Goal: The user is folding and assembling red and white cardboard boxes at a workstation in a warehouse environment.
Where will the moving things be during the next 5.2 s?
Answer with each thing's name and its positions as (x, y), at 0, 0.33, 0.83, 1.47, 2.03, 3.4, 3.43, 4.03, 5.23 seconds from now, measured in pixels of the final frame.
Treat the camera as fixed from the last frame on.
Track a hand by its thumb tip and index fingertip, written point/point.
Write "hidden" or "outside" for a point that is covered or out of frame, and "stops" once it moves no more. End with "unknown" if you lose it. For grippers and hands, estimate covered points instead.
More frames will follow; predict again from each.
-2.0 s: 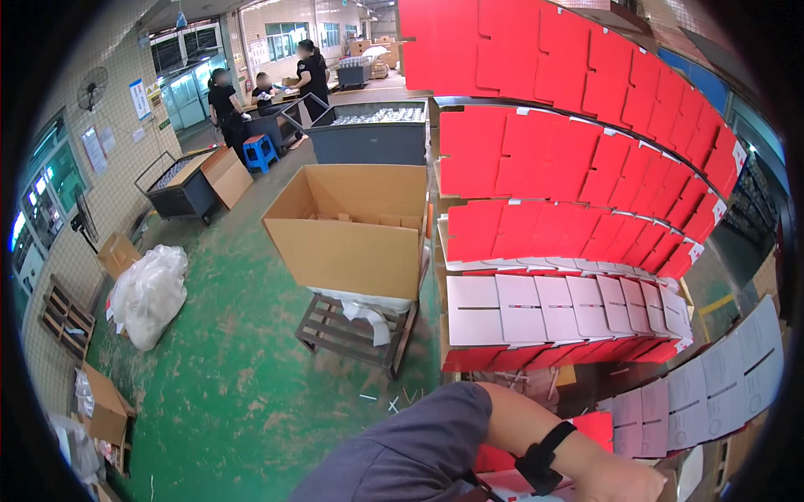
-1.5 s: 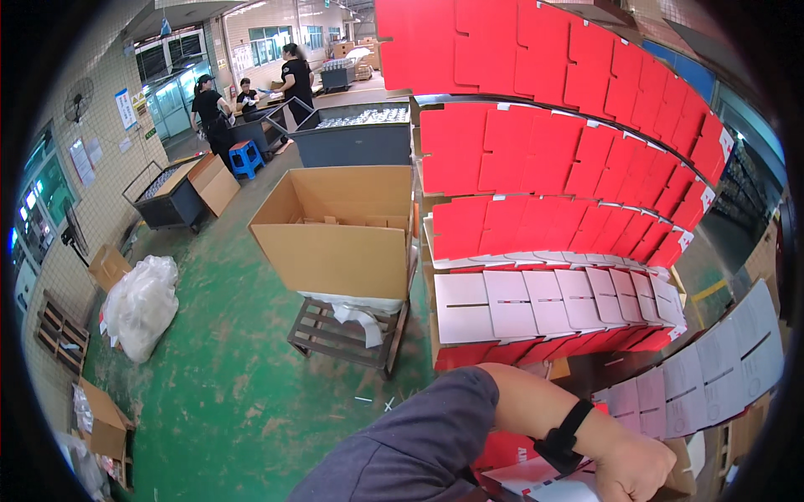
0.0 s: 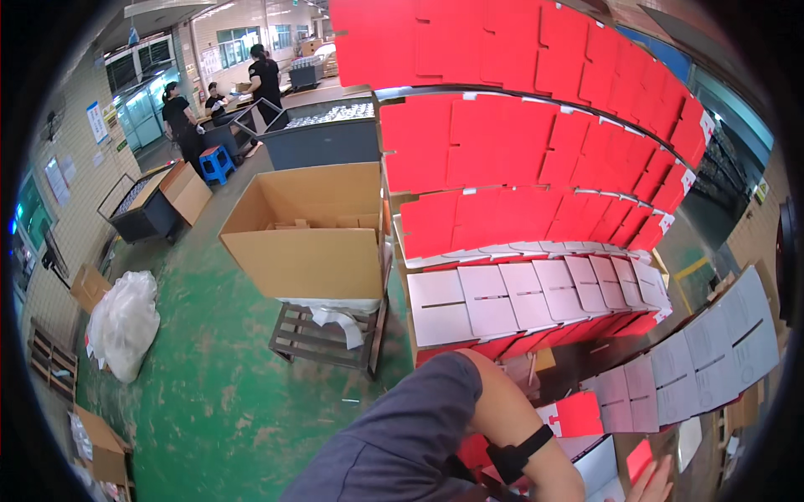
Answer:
red and white cardboard box: (601, 474) (562, 490) outside (532, 501) (582, 491) (502, 487) (502, 486) hidden (775, 298)
left hand: outside outside outside (555, 476)/(585, 455) (526, 463)/(544, 446) (524, 430)/(543, 421) (525, 432)/(544, 422) (758, 246)/(747, 247) (594, 381)/(592, 367)
right hand: (627, 494)/(649, 460) outside/(613, 463) outside outside unknown

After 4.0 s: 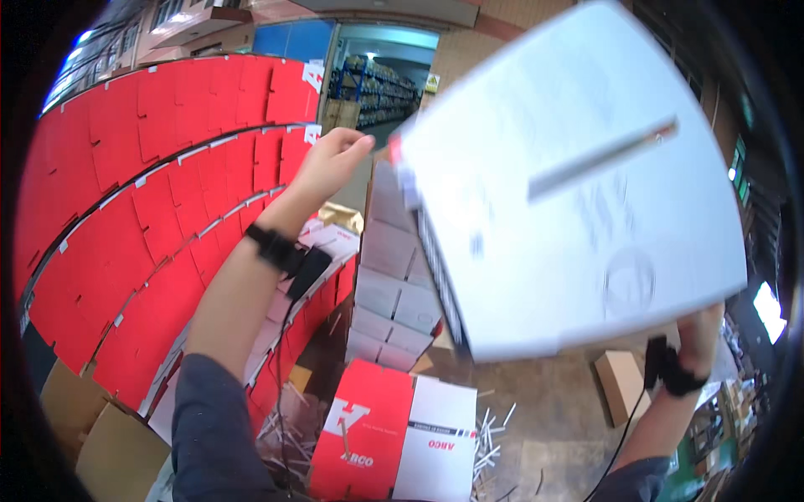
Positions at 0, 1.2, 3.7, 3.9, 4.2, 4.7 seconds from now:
red and white cardboard box: (572, 201) (429, 155) stops
red and white cardboard box: (400, 437) (400, 437) (393, 451) (394, 437) (396, 439) (391, 454)
left hand: (370, 138)/(363, 148) (329, 364)/(321, 353) (400, 427)/(395, 438) (439, 396)/(443, 401) (447, 376)/(436, 377) (457, 411)/(435, 404)
right hand: (690, 266)/(687, 255) (479, 399)/(490, 402) (520, 426)/(505, 411) unknown

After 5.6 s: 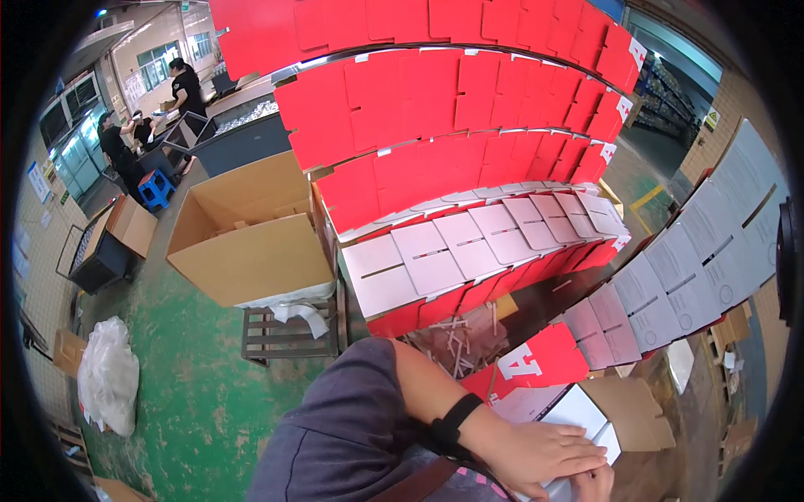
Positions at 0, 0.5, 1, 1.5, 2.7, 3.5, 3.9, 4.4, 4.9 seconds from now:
red and white cardboard box: (572, 433) (566, 440) (562, 454) (593, 451) (554, 442) (552, 435) (558, 430) (551, 429) (601, 445)
left hand: outside/(592, 471) outside/(524, 500) (499, 496)/(523, 501) (535, 454)/(562, 440) (493, 396)/(530, 375) (513, 381)/(548, 354) (519, 363)/(527, 354) (519, 389)/(528, 392) (581, 423)/(604, 425)
right hand: outside/(581, 477) (612, 432)/(625, 399) (540, 483)/(577, 438) outside/(578, 495) outside/(595, 480) (563, 500)/(585, 487) (567, 501)/(597, 479) (547, 480)/(554, 469) (556, 496)/(616, 472)

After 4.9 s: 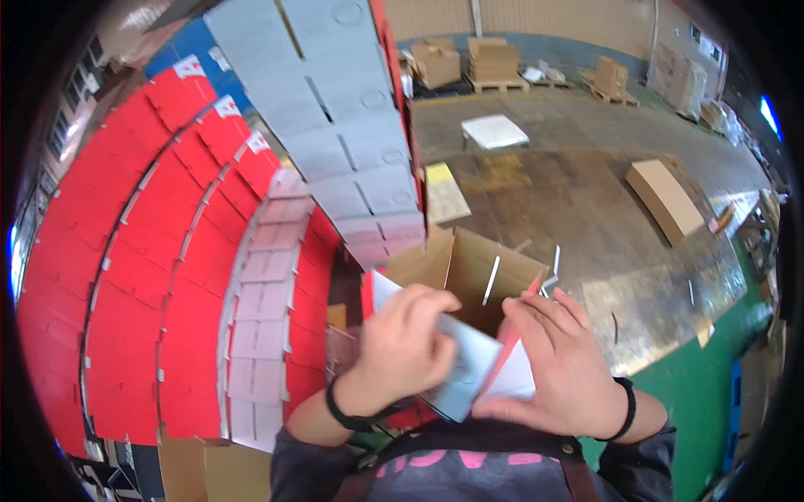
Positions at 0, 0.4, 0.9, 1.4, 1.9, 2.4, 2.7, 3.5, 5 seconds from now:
red and white cardboard box: (459, 326) (546, 205) outside (312, 29) (312, 29) (312, 29) (312, 29) (312, 29) hidden
red and white cardboard box: (420, 276) (420, 276) (420, 276) (420, 276) (441, 332) (404, 378) (350, 418) (455, 323) (434, 326)
left hand: (430, 333)/(441, 312) (319, 167)/(287, 139) (237, 13)/(243, 15) (215, 129)/(229, 133) (377, 347)/(369, 335) (344, 452)/(451, 371) (349, 401)/(397, 400) (400, 311)/(394, 307) (443, 374)/(421, 352)
right hand: (495, 391)/(507, 315) (664, 227)/(674, 191) unknown

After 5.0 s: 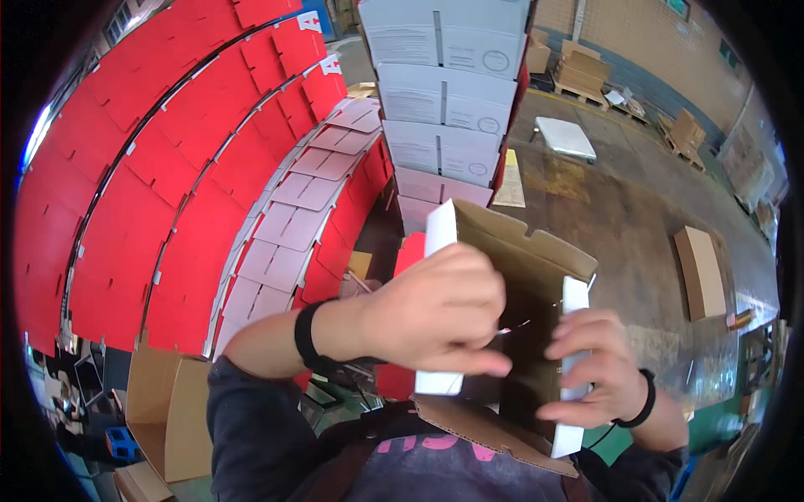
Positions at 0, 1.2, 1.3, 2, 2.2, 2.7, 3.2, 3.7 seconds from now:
red and white cardboard box: (505, 326) (490, 345) (485, 346) (482, 361) (484, 354) (484, 354) (509, 306) (472, 348)
left hand: (483, 375)/(468, 344) (481, 417)/(517, 386) (480, 423)/(519, 400) (464, 431)/(485, 421) (431, 418)/(444, 407) (435, 350)/(423, 302) (399, 373)/(402, 327) (396, 358)/(406, 333)
right hand: (546, 418)/(556, 386) (518, 282)/(525, 243) (503, 264)/(507, 225) (513, 402)/(489, 343) (550, 446)/(540, 402) (546, 359)/(555, 332) (611, 378)/(604, 333) (563, 374)/(540, 348)

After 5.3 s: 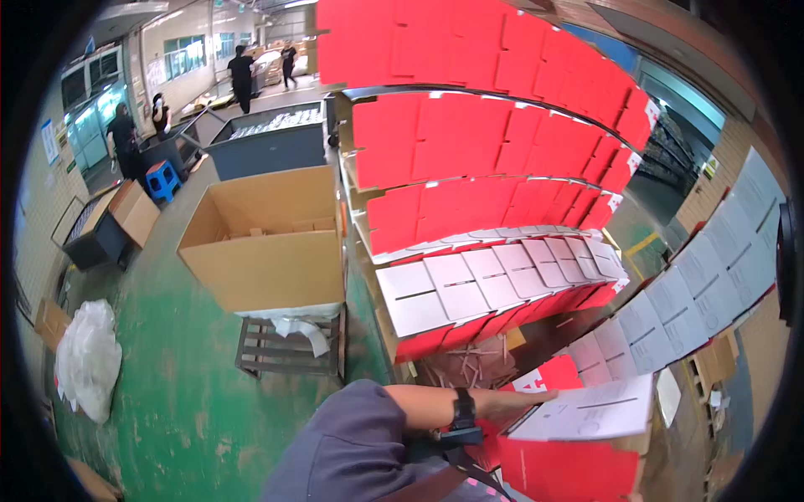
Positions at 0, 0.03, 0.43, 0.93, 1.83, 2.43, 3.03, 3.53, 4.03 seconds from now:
red and white cardboard box: (580, 439) (581, 439) (717, 447) hidden hidden hidden hidden hidden hidden
stack of nested red and white boxes: (672, 307) (672, 307) (672, 307) (672, 307) (672, 307) (640, 268) (699, 277) (541, 186) (491, 241)
left hand: (551, 391)/(552, 408) (554, 393)/(560, 422) (643, 446)/(664, 429) (665, 404)/(680, 395) unknown

